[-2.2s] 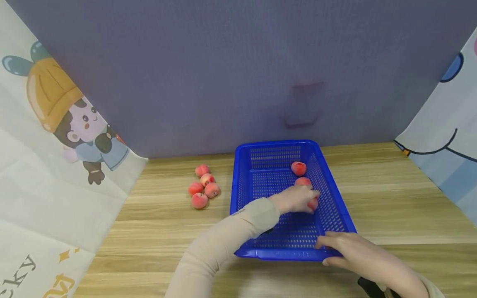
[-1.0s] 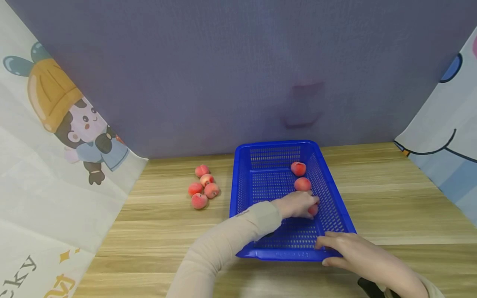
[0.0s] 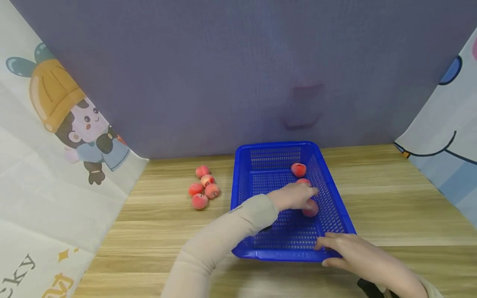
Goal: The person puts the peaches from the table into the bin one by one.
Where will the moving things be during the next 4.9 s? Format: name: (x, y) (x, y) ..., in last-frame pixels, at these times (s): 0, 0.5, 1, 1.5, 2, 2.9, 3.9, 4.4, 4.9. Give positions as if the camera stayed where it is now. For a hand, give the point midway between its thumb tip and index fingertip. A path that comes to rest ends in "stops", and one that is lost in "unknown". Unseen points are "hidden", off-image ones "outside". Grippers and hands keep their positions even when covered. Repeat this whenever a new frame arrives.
left hand: (318, 204) (305, 198) (291, 187) (275, 185) (251, 182) (220, 191) (205, 196) stops

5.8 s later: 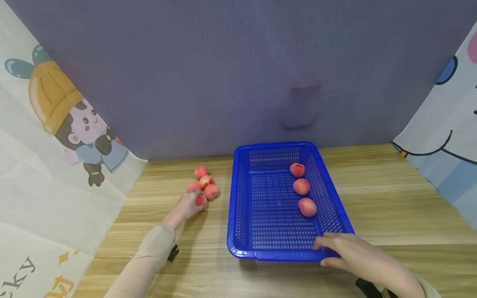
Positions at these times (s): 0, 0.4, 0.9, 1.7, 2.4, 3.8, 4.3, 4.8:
pink-red peach: (200, 202) (200, 202) (200, 196) (209, 181) (238, 176) (301, 194) (313, 208) (315, 217)
left hand: (205, 200) (205, 201) (205, 196) (214, 179) (244, 173) (308, 196) (321, 210) (325, 220)

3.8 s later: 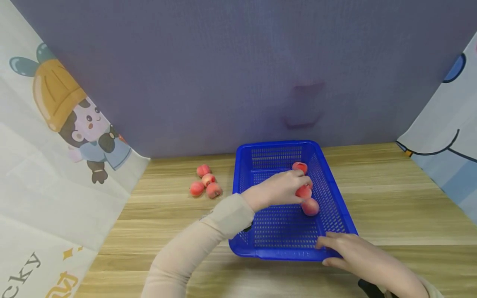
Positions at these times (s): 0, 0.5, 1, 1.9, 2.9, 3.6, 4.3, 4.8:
pink-red peach: (303, 193) (315, 207) (317, 216) (317, 226) stops
left hand: (311, 195) (323, 209) (328, 220) (326, 234) (326, 238) (327, 236) (326, 219) (309, 202)

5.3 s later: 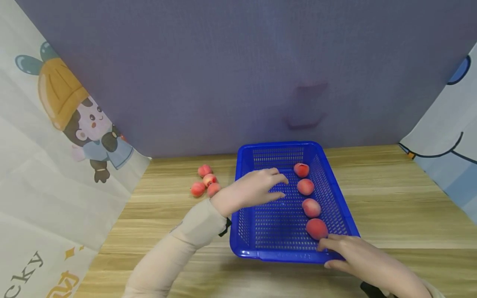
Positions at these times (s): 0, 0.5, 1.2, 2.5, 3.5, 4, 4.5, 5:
pink-red peach: (215, 190) (215, 190) (215, 190) (215, 190) (216, 190) (218, 189) (218, 182) (221, 170)
left hand: (289, 191) (261, 178) (232, 177) (220, 189) (220, 191) (222, 189) (222, 184) (226, 173)

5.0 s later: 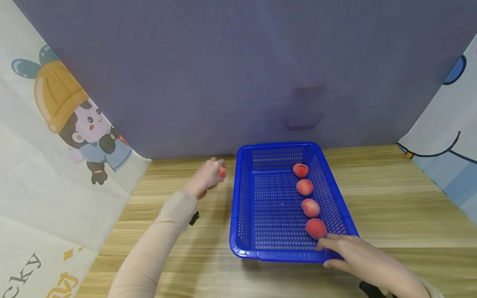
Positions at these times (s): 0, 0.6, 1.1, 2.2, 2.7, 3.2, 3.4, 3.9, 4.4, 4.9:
pink-red peach: (220, 171) (237, 159) (256, 154) (280, 156) (277, 161) (275, 166) stops
left hand: (225, 174) (242, 160) (262, 153) (284, 156) (282, 160) (281, 164) stops
right hand: (323, 263) (323, 264) (323, 262) (325, 253) stops

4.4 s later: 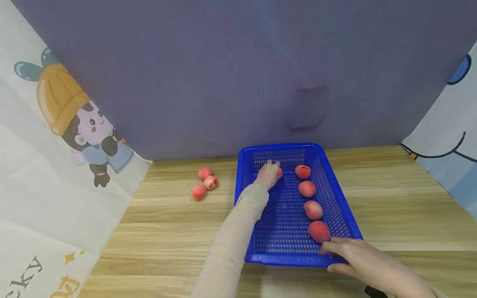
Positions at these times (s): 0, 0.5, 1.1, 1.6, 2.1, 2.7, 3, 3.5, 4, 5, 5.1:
left hand: (283, 170) (283, 170) (284, 169) (291, 164) (292, 164) (279, 168) (264, 169) (241, 171) (218, 178) (205, 187) (205, 188)

